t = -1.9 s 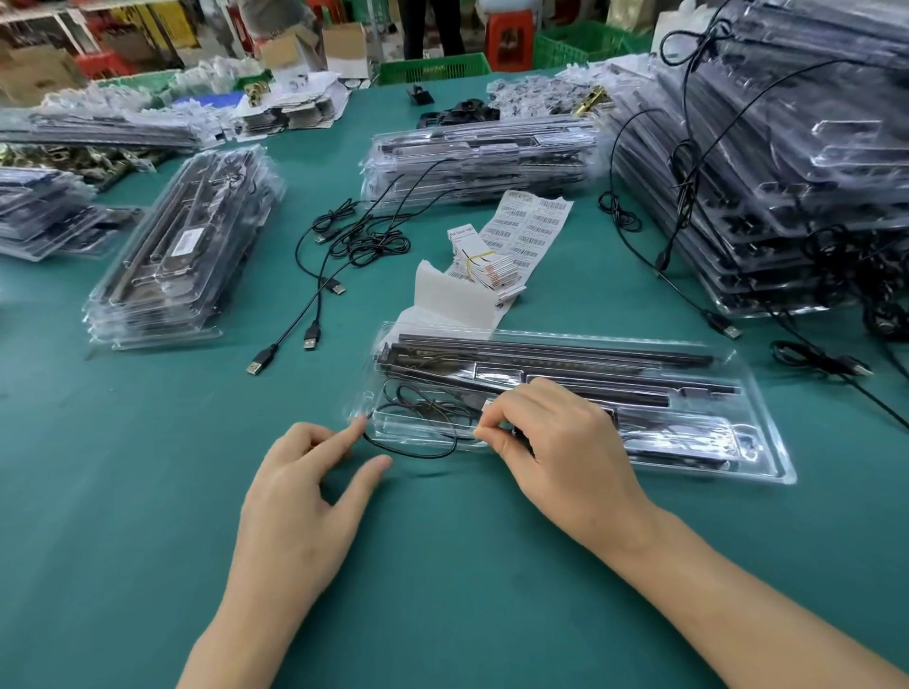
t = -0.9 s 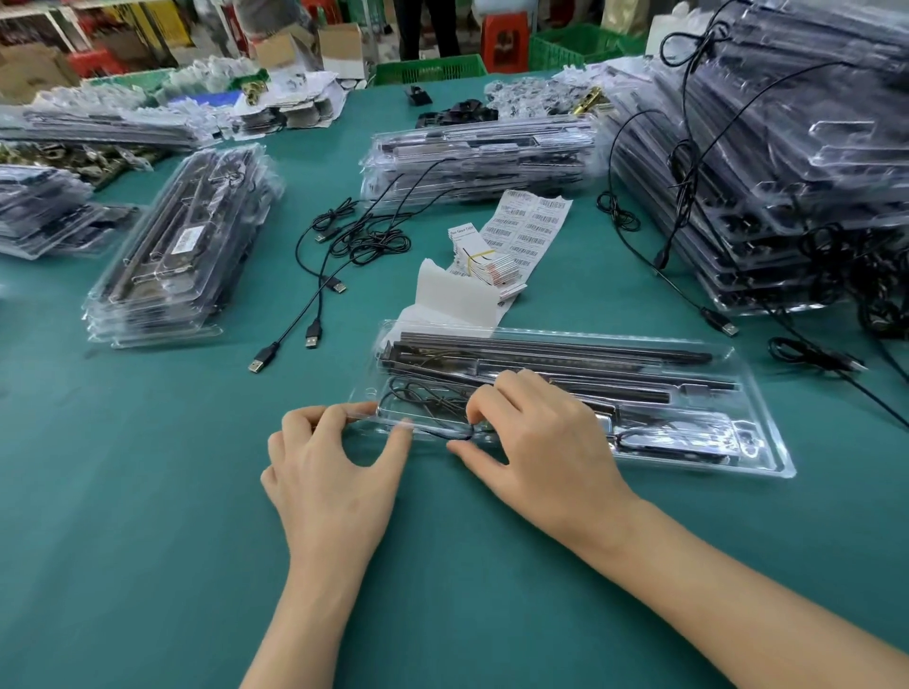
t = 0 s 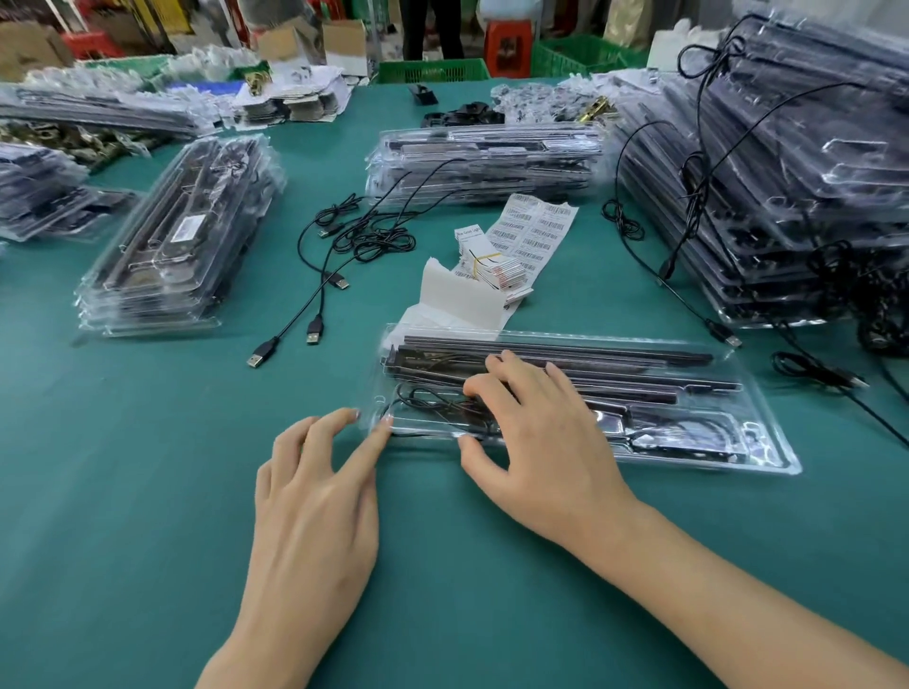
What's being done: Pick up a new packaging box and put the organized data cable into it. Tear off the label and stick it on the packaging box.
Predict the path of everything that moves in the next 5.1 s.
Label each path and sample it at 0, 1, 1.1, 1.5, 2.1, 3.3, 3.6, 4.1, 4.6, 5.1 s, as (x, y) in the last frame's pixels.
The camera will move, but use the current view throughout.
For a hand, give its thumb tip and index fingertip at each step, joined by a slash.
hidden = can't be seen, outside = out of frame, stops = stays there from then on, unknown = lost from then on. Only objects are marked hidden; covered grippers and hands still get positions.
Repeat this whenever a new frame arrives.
clear plastic blister package: (575, 399) (575, 399) (577, 400) (574, 402) (577, 401) (551, 412) (551, 412) (551, 412) (570, 408) (569, 407)
white instruction card: hidden hidden hidden hidden hidden (464, 228) (457, 227) (403, 191) (361, 446) (411, 487)
left hand: (355, 484)/(378, 428) (370, 489)/(410, 432) (377, 493)/(423, 437) (383, 486)/(409, 443) (456, 294)/(457, 305) (478, 251)/(456, 241) (468, 247)/(447, 238) (400, 191)/(379, 174) (367, 504)/(356, 412) (418, 527)/(415, 487)
right hand: (468, 438)/(471, 398) (466, 435)/(470, 396) (466, 434)/(471, 397) (465, 434)/(472, 395) (462, 442)/(472, 408) (471, 255)/(501, 257) (464, 259)/(496, 260) (460, 260)/(488, 263) (475, 489)/(478, 467) (487, 442)/(490, 452)

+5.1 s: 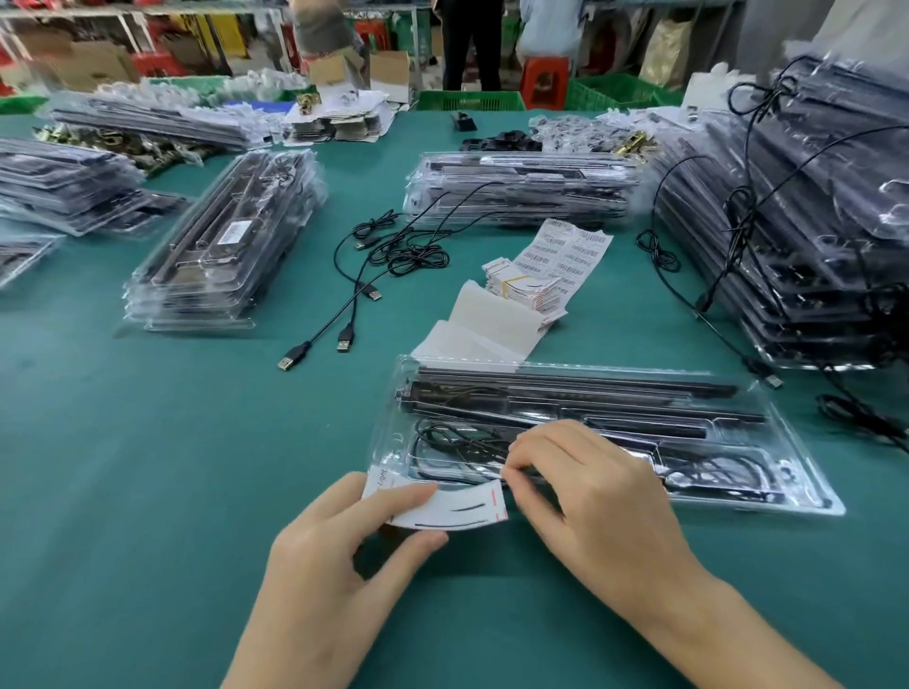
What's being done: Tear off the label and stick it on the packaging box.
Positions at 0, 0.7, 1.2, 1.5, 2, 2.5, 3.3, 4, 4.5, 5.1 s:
white instruction card: (438, 503) (440, 483) (433, 477) (432, 474) (447, 464) (452, 472) (449, 464) (426, 510) (425, 533) (444, 495)
left hand: (442, 546)/(441, 503) (428, 490)/(425, 471) (407, 502)/(410, 477) (398, 500)/(411, 476) (415, 477)/(427, 479) (407, 476)/(423, 479) (410, 475)/(414, 484) (399, 499)/(412, 493) (424, 567)/(421, 533) (432, 508)/(435, 500)
right hand: (516, 464)/(519, 474) (520, 458)/(522, 469) (517, 462)/(519, 470) (507, 480)/(520, 469) (549, 452)/(552, 470) (543, 461)/(549, 475) (539, 471)/(548, 481) (539, 459)/(546, 472) stops

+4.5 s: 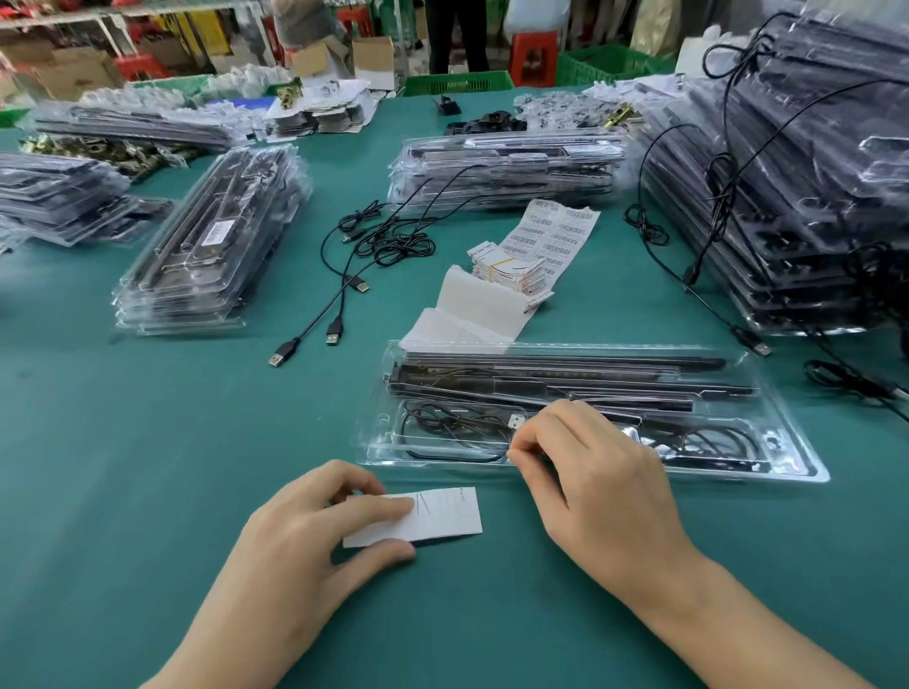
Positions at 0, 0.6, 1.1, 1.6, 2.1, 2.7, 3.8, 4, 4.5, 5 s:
white instruction card: (415, 517) (432, 480) (444, 464) (442, 448) (437, 437) stops
left hand: (412, 549)/(411, 518) (418, 493)/(422, 485) (427, 475)/(433, 477) (419, 462)/(418, 461) (418, 456)/(420, 461) (419, 490)/(438, 448) (430, 492)/(449, 463) (382, 458)/(391, 425) (379, 447)/(383, 462) (387, 405)/(374, 379)
right hand: (525, 443)/(530, 456) (527, 440)/(532, 453) (529, 436)/(530, 447) (524, 440)/(529, 451) (519, 448)/(523, 455) (517, 447)/(523, 455) (506, 450)/(494, 426) (504, 453)/(493, 433) (540, 481)/(475, 447) (525, 487)/(474, 456)

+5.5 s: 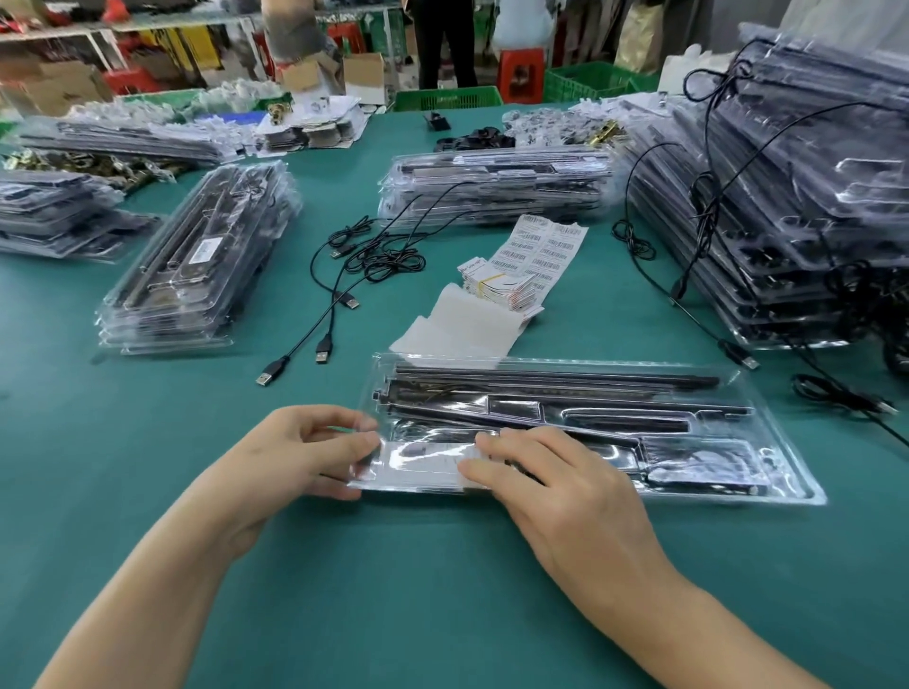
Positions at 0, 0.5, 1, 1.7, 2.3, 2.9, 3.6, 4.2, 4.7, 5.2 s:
clear plastic blister package: (579, 429) (581, 433) (578, 433) (579, 433) (548, 495) (541, 511) (530, 508) (528, 507) (511, 510) (511, 510)
coiled black USB cable: hidden hidden hidden hidden (426, 451) hidden hidden hidden (392, 462) (392, 462)
white instruction card: (430, 463) (433, 469) (436, 476) (456, 475) (417, 428) hidden hidden hidden (399, 455) (399, 455)
barcode label sheet: (490, 297) (490, 297) (490, 297) (490, 297) (490, 297) (490, 297) (490, 297) (488, 301) (473, 300) (444, 315)
left hand: (378, 441)/(378, 443) (380, 454)/(369, 452) (393, 455)/(364, 447) (432, 502)/(444, 463) (392, 446)/(383, 418) (443, 449)/(459, 401) (464, 431)/(462, 439) (477, 411)/(469, 406) (386, 271)/(416, 331) (388, 372)/(390, 347)
right hand: (509, 489)/(474, 465) (527, 492)/(477, 474) (508, 480)/(484, 454) (525, 477)/(485, 439) (524, 411)/(525, 407) (491, 426)/(498, 428) (490, 419)/(497, 426) (502, 306)/(522, 299) (445, 331)/(457, 326) (458, 353)/(454, 348)

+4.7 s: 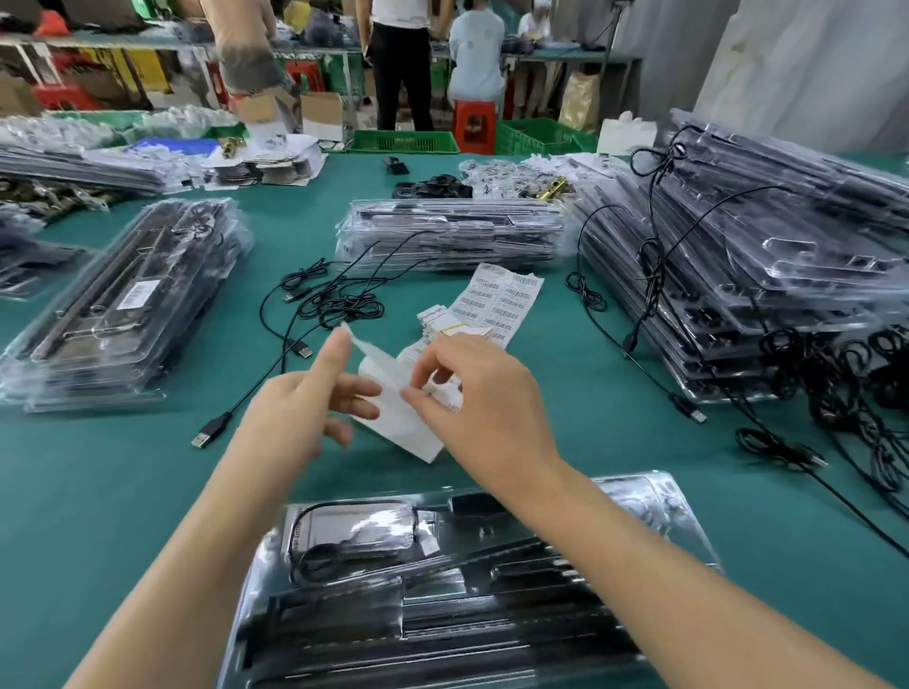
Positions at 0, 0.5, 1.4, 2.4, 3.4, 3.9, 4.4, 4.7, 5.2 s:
barcode label sheet: (438, 362) (405, 376) (388, 373) (389, 371) (399, 369) (403, 373) (492, 328) stops
small barcode sticker: hidden (401, 426) hidden hidden (391, 441) (458, 361) (585, 420) (556, 442) (581, 421)
left hand: (346, 330)/(376, 390) (345, 434)/(347, 406) (351, 427)/(365, 409) (365, 445)/(363, 406) (366, 441)/(366, 409) (333, 425)/(282, 357) (367, 394)/(360, 353) (571, 472)/(555, 435) (560, 417)/(556, 423)
right hand: (408, 392)/(420, 389) (421, 414)/(416, 408) (347, 449)/(364, 414) (365, 450)/(379, 442) (381, 438)/(386, 448) (468, 381)/(464, 384) (593, 435)/(581, 363) (574, 465)/(538, 425) (624, 406)/(582, 395)

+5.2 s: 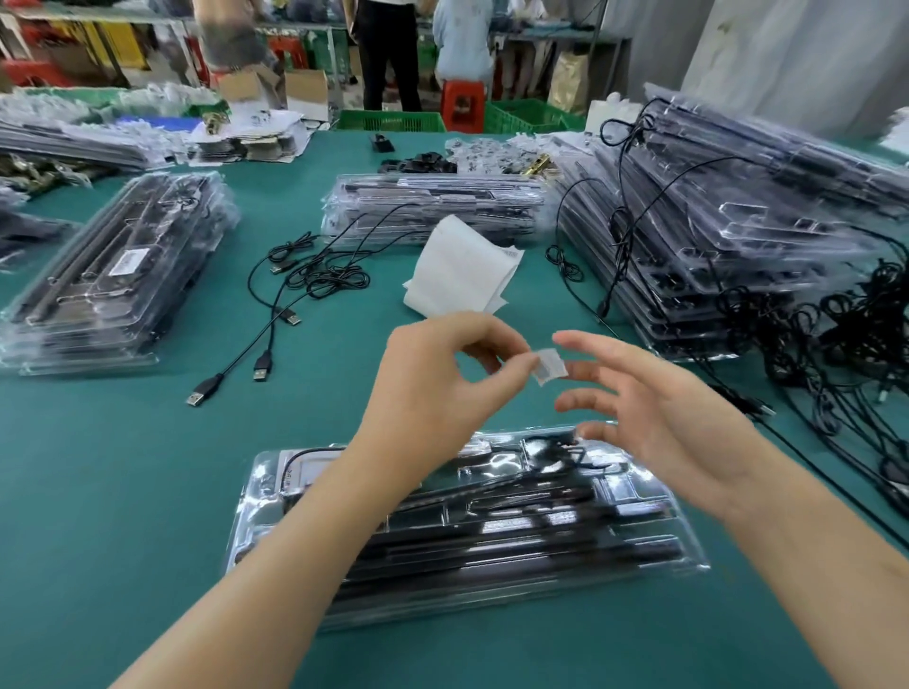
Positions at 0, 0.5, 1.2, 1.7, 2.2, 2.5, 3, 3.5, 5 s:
coiled black USB cable: (313, 475) (313, 475) (313, 475) (313, 475) (313, 475) (313, 475) (339, 485) (337, 489) (323, 508)
white instruction card: (313, 469) (313, 469) (313, 469) (313, 469) (313, 469) (313, 469) (339, 474) (338, 478) (316, 497)
small barcode sticker: (547, 367) (547, 373) (570, 443) (573, 445) (576, 444) (563, 451) (548, 451) (551, 453) (559, 454)
left hand: (526, 360)/(523, 365) (519, 366)/(518, 376) (535, 449)/(551, 443) (555, 490)/(563, 462) (578, 507)/(575, 448) (525, 503)/(535, 455) (337, 486)/(336, 454) (293, 482)/(287, 460) (356, 468)/(365, 470)
right hand: (584, 350)/(549, 344) (580, 370)/(568, 386) (577, 421)/(593, 443) (574, 436)/(595, 450) (569, 444)/(598, 418) (578, 440)/(595, 427) (549, 437)/(565, 433) (536, 432)/(529, 412) (368, 432)/(351, 424)

